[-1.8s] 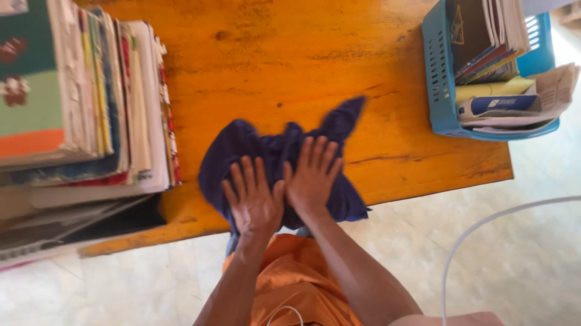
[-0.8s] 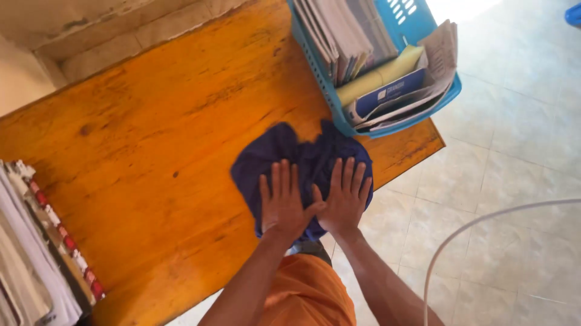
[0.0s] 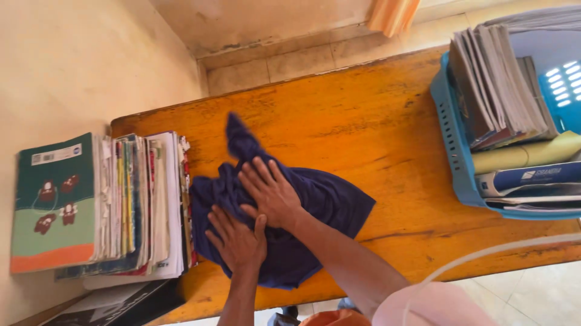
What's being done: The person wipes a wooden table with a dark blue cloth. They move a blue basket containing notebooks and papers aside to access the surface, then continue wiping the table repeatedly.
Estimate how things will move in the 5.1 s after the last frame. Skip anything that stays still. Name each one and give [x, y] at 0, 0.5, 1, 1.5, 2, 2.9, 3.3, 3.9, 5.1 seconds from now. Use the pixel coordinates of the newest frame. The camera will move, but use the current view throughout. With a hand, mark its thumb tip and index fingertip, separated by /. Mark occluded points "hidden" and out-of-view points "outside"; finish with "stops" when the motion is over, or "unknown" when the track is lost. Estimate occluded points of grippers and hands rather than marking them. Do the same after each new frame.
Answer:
dark blue cloth: [272, 217] [269, 178] [379, 156] [355, 136] [265, 159] [387, 176] [405, 211] [281, 265] [503, 232]
left hand: [265, 215]/[222, 205] [249, 190]/[212, 189] [385, 157]/[347, 127] [365, 113]/[340, 82] [262, 140]/[225, 131] [394, 183]/[354, 152] [411, 238]/[387, 194] [288, 296]/[254, 268] [542, 292]/[490, 232]
right hand: [242, 208]/[241, 172] [255, 132]/[265, 93] [394, 144]/[431, 125] [352, 125]/[380, 103] [259, 161]/[258, 130] [403, 171]/[435, 144] [405, 224]/[437, 200] [280, 294]/[280, 258] [525, 277]/[546, 242]

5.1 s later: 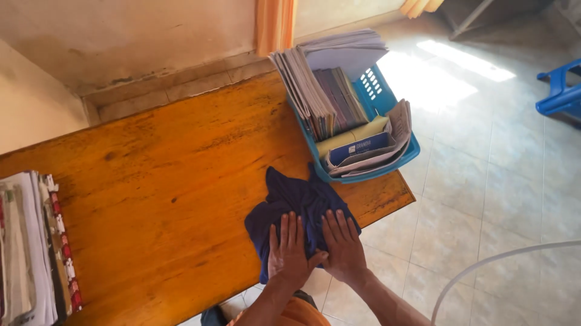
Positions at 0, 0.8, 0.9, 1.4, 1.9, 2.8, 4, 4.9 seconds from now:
dark blue cloth: [301, 217] [125, 300] [115, 303] [92, 279] [92, 251] [92, 221] [69, 178] [161, 169]
left hand: [327, 255]/[296, 219] [145, 314]/[96, 313] [132, 314]/[81, 315] [118, 297]/[62, 295] [115, 265]/[76, 277] [127, 257]/[87, 266] [139, 191]/[96, 187] [189, 189]/[146, 176]
right hand: [318, 247]/[326, 218] [134, 318]/[122, 281] [120, 316]/[108, 278] [82, 247]/[43, 226] [76, 243]/[49, 229] [57, 222]/[31, 195] outside [161, 115]/[162, 95]

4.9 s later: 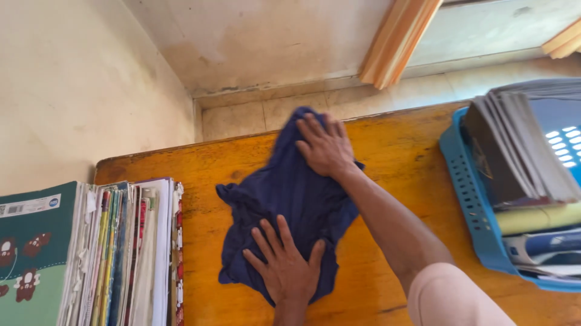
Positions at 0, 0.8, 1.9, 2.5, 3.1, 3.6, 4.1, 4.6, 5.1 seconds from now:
dark blue cloth: [289, 208] [267, 292] [262, 312] outside outside [244, 321] [246, 302] [253, 305] outside
left hand: [318, 242]/[275, 214] outside/[263, 310] outside outside outside outside outside stops
right hand: [298, 144]/[302, 120] [219, 269]/[217, 234] [247, 241]/[254, 210] [239, 289]/[237, 257] [219, 322]/[205, 291] [195, 311]/[188, 274] [203, 251]/[210, 216] [218, 252]/[218, 219] [233, 307]/[214, 282]

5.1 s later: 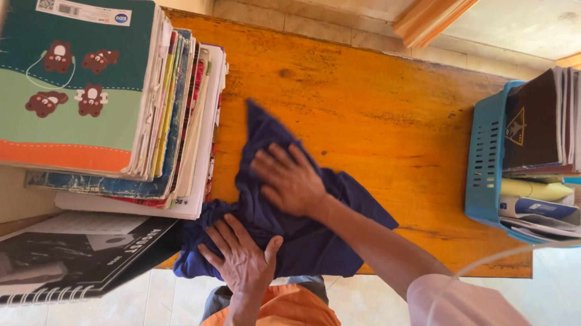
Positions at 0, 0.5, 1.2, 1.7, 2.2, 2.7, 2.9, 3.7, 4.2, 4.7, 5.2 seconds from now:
dark blue cloth: [280, 217] [281, 227] [281, 221] [278, 221] [279, 205] [288, 202] [274, 217] [282, 225] [280, 202] [291, 209] [289, 220]
right hand: [264, 193]/[253, 165] [275, 220]/[258, 192] [287, 217]/[276, 184] [252, 210]/[244, 181] [248, 170]/[255, 137] [286, 139]/[304, 109] [232, 200]/[227, 172] [268, 208]/[268, 176] [258, 165]/[270, 133] [313, 150]/[333, 124] [310, 190]/[324, 161]

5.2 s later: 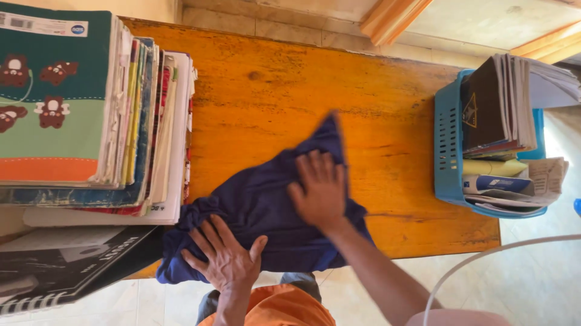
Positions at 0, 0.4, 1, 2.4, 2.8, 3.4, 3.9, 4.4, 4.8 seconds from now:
dark blue cloth: [272, 217] [255, 212] [264, 205] [256, 216] [276, 215] [267, 211] [262, 226] [260, 219] [271, 209]
right hand: [291, 187]/[302, 158] [212, 186]/[214, 154] [238, 149]/[254, 122] [208, 182]/[217, 147] [302, 157]/[322, 135] [288, 162]/[304, 136] [251, 202]/[254, 171] [216, 199]/[215, 168] [271, 139]/[294, 114]

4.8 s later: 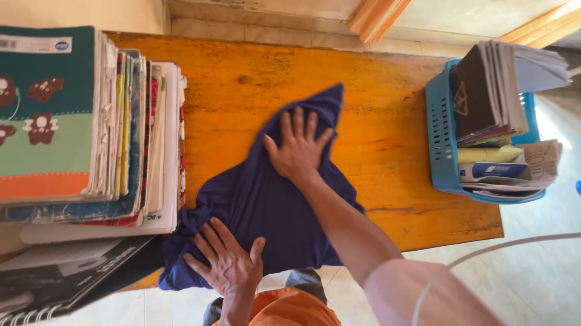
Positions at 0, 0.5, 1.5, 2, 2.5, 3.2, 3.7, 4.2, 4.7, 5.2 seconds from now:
dark blue cloth: [272, 208] [271, 214] [312, 193] [333, 167] [334, 136] [348, 123] [342, 115] [342, 114] [342, 108] [344, 108]
left hand: [261, 235]/[211, 221] [259, 236]/[209, 222] [311, 198]/[268, 177] [335, 174]/[298, 149] [339, 148]/[305, 124] [348, 119]/[311, 100] [349, 116]/[311, 98] [349, 107]/[310, 91] [352, 104]/[309, 86] [352, 99]/[311, 82]
right hand: [266, 138]/[287, 112] [289, 168]/[303, 139] [309, 155]/[327, 128] [327, 113]/[351, 91] [335, 79]/[358, 60] [334, 85]/[352, 60] [320, 82]/[336, 54] [316, 78]/[330, 50] [314, 68]/[330, 42] [325, 74]/[341, 47]

